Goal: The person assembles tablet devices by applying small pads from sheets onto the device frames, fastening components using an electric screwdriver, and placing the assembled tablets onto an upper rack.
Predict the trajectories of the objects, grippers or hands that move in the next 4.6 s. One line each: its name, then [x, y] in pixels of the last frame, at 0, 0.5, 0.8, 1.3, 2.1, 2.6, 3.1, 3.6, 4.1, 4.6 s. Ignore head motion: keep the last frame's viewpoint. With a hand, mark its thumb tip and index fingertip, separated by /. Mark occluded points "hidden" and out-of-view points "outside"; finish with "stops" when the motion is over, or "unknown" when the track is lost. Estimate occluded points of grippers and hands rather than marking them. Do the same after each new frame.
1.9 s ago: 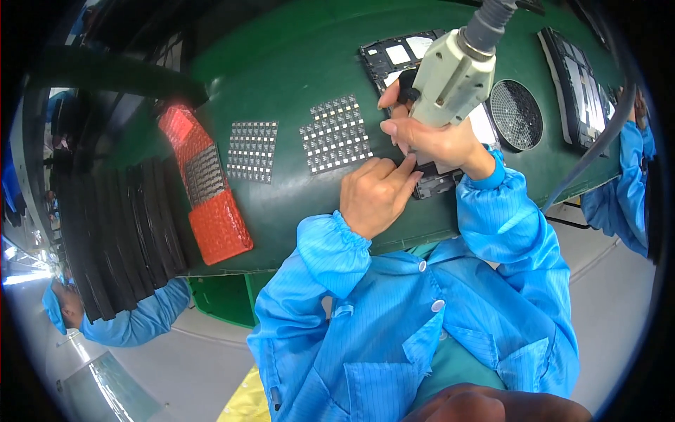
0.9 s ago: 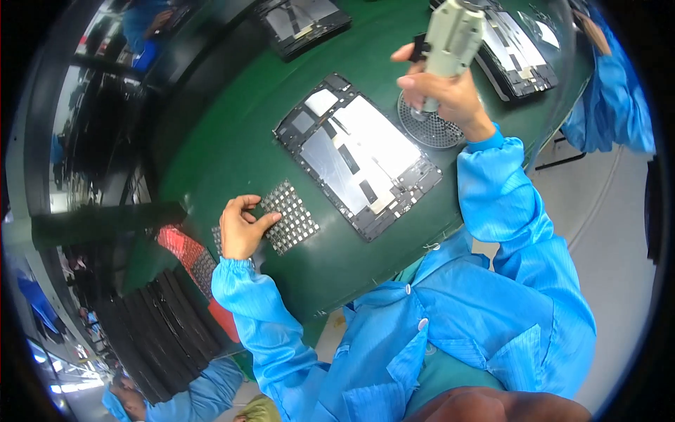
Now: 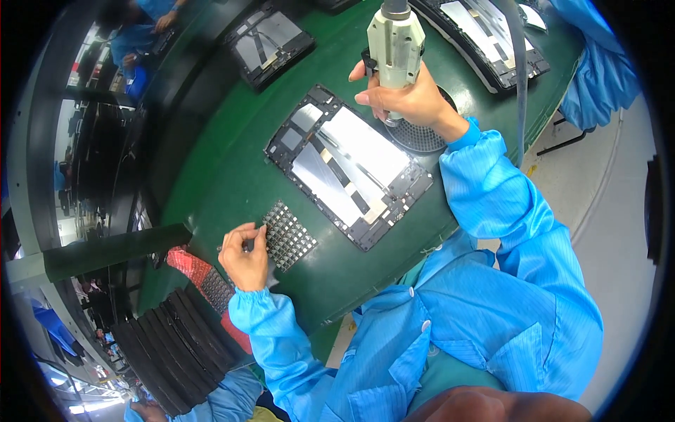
electric screwdriver: [395, 47] [425, 37] [357, 112] [329, 141] [375, 91] [465, 132] [368, 124] [365, 129] [360, 127] [437, 24]
open black tablet frame: [347, 167] [347, 167] [347, 167] [347, 167] [329, 155] [312, 165] [181, 171] [160, 172] stops
open black tablet frame: [268, 44] [268, 44] [268, 44] [268, 44] [268, 44] [268, 44] [268, 44] [218, 89] [201, 101] [336, 170]
left hand: [263, 230]/[256, 235] [369, 242]/[359, 237] [312, 221]/[305, 213] [282, 226]/[277, 219] [387, 213]/[372, 191] [353, 228]/[334, 203] [197, 206]/[178, 193] [226, 143]/[217, 119] [192, 142]/[183, 126] [363, 253]/[351, 225]
right hand: [360, 98]/[357, 78] [365, 95]/[357, 68] [314, 195]/[295, 164] [306, 213]/[290, 190] [360, 169]/[320, 130] [474, 201]/[429, 202] [376, 196]/[329, 175] [366, 196]/[333, 177] [368, 193]/[330, 170] [392, 76]/[371, 41]

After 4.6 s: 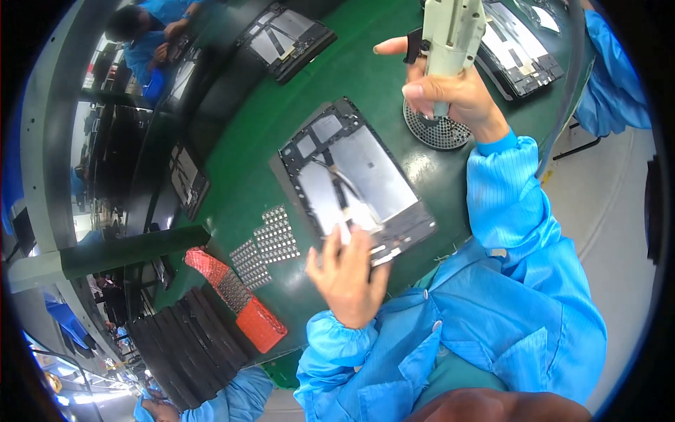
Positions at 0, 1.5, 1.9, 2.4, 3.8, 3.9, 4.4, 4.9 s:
electric screwdriver: [451, 37] [434, 47] [464, 40] [458, 54] [334, 145] [344, 155] [415, 63] [464, 41]
open black tablet frame: [353, 181] [362, 168] stops
left hand: [378, 262]/[367, 235] [319, 239]/[313, 236] [350, 236]/[347, 233] [354, 223]/[348, 222] [384, 231]/[366, 216] [385, 231]/[368, 216] [381, 231]/[363, 214] [375, 239]/[360, 220]
right hand: [407, 92]/[386, 55] [399, 97]/[398, 79] [417, 84]/[399, 55] [411, 100]/[386, 67] [314, 214]/[302, 191] [319, 219]/[309, 201] [368, 118]/[341, 94] [417, 85]/[408, 59]

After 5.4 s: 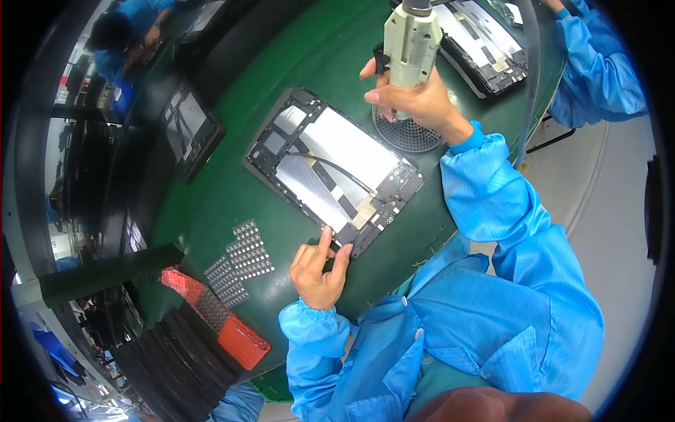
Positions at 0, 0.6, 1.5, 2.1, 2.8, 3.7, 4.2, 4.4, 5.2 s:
electric screwdriver: [411, 44] [324, 138] [325, 159] [351, 119] [345, 114] [358, 119] [357, 107] [331, 130] [313, 121]
open black tablet frame: [334, 171] [305, 169] [289, 192] [224, 119] [179, 135] stops
open black tablet frame: [190, 129] [190, 129] [190, 129] [190, 129] [190, 129] [163, 176] [151, 173] [144, 177] [206, 165]
left hand: [346, 248]/[330, 231] [366, 238]/[356, 225] [370, 238]/[359, 224] [271, 140]/[260, 131] [242, 159]/[218, 140] [182, 195]/[174, 189] [165, 180]/[156, 179] [161, 190]/[154, 184] [203, 255]/[179, 233]
right hand: [369, 95]/[366, 75] [291, 224]/[268, 192] [300, 228]/[284, 205] [319, 187]/[300, 153] [320, 148]/[300, 120] [333, 171]/[319, 146] [333, 164]/[320, 137] [316, 192]/[301, 163] [310, 166]/[291, 130]

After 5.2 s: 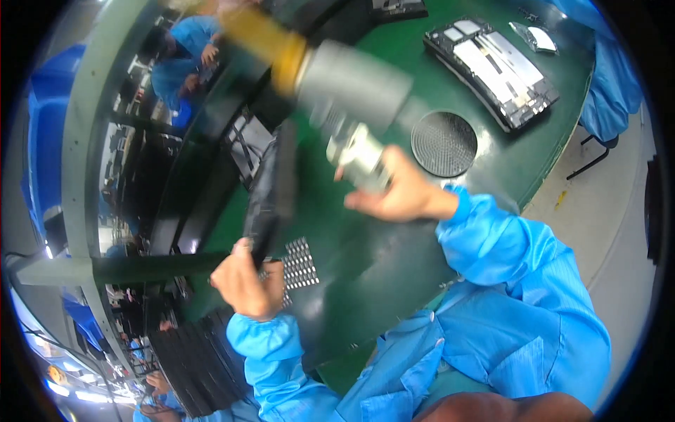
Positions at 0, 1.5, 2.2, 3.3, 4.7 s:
electric screwdriver: [359, 158] [418, 96] [417, 99] [441, 97] [440, 98]
open black tablet frame: [271, 190] [370, 215] [370, 211] [356, 220] [356, 220]
left hand: [259, 261]/[242, 240] [405, 284]/[389, 258] [412, 274]/[402, 256] [293, 250]/[286, 241] [363, 263]/[356, 257]
right hand: [355, 196]/[340, 165] [388, 146]/[384, 124] [387, 147]/[385, 130] [402, 137]/[394, 108] [403, 137]/[393, 108]

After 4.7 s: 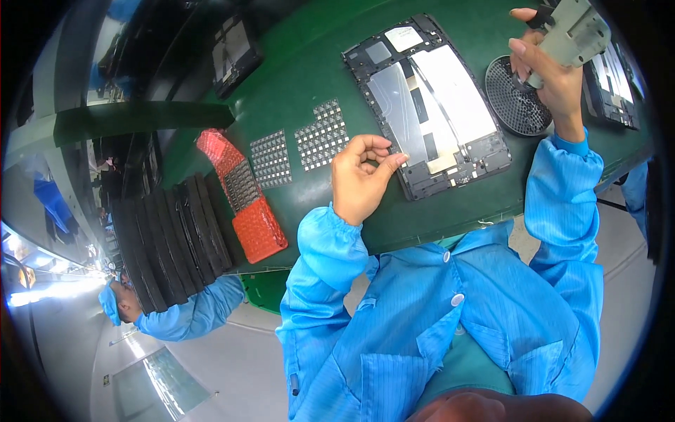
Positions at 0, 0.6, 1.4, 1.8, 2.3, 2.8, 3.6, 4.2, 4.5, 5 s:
electric screwdriver: [570, 37] [488, 38] [429, 63] [496, 38] [557, 35] [548, 30] [506, 35] [440, 49] [451, 66] [566, 97]
open black tablet frame: [426, 108] [426, 108] [426, 108] [426, 108] [436, 87] [432, 88] [408, 76] [410, 81] [413, 77] [411, 97]
left hand: [399, 157]/[394, 148] [421, 168]/[412, 146] [429, 170]/[417, 147] [415, 171]/[407, 150] [434, 176]/[432, 149] [428, 171]/[426, 142] [444, 178]/[452, 163] [451, 181]/[456, 167] [450, 186]/[457, 166] [402, 185]/[396, 168]
right hand: [517, 42]/[513, 12] [397, 93]/[393, 51] [368, 121]/[365, 91] [416, 96]/[412, 48] [506, 52]/[506, 25] [505, 49]/[505, 26] [416, 87]/[413, 42] [378, 113]/[373, 82] [381, 121]/[377, 88] [541, 162]/[506, 100]

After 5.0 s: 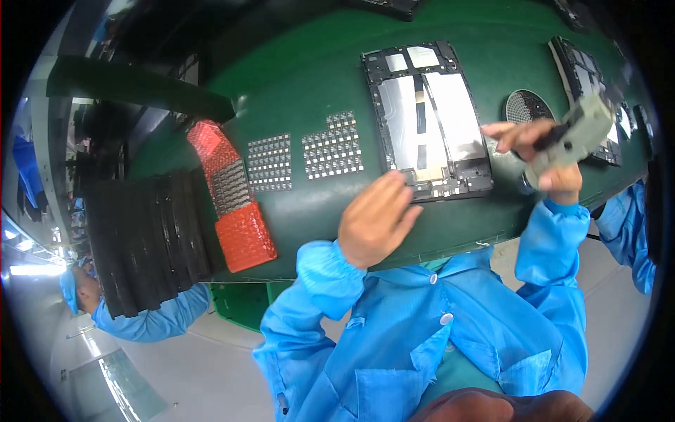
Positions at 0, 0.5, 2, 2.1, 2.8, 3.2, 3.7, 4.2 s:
electric screwdriver: [572, 137] [562, 162] [462, 95] [503, 82] [570, 68] [561, 64] [550, 58] [579, 82]
open black tablet frame: [426, 120] [407, 125] outside stops
open black tablet frame: [388, 6] [388, 6] outside outside [457, 127] [457, 123] [451, 123] [445, 121]
left hand: [406, 205]/[403, 187] [402, 171]/[376, 133] [342, 8]/outside [363, 26]/[365, 4] [454, 220]/[457, 189] [454, 214]/[457, 180] [454, 214]/[453, 182] [335, 141]/[332, 118]
right hand: [545, 188]/[521, 134] [540, 219]/[520, 178] [443, 127]/[442, 93] [474, 107]/[483, 63] [531, 71]/[533, 65] [524, 72]/[525, 60] [515, 71]/[517, 59] [536, 79]/[535, 54]

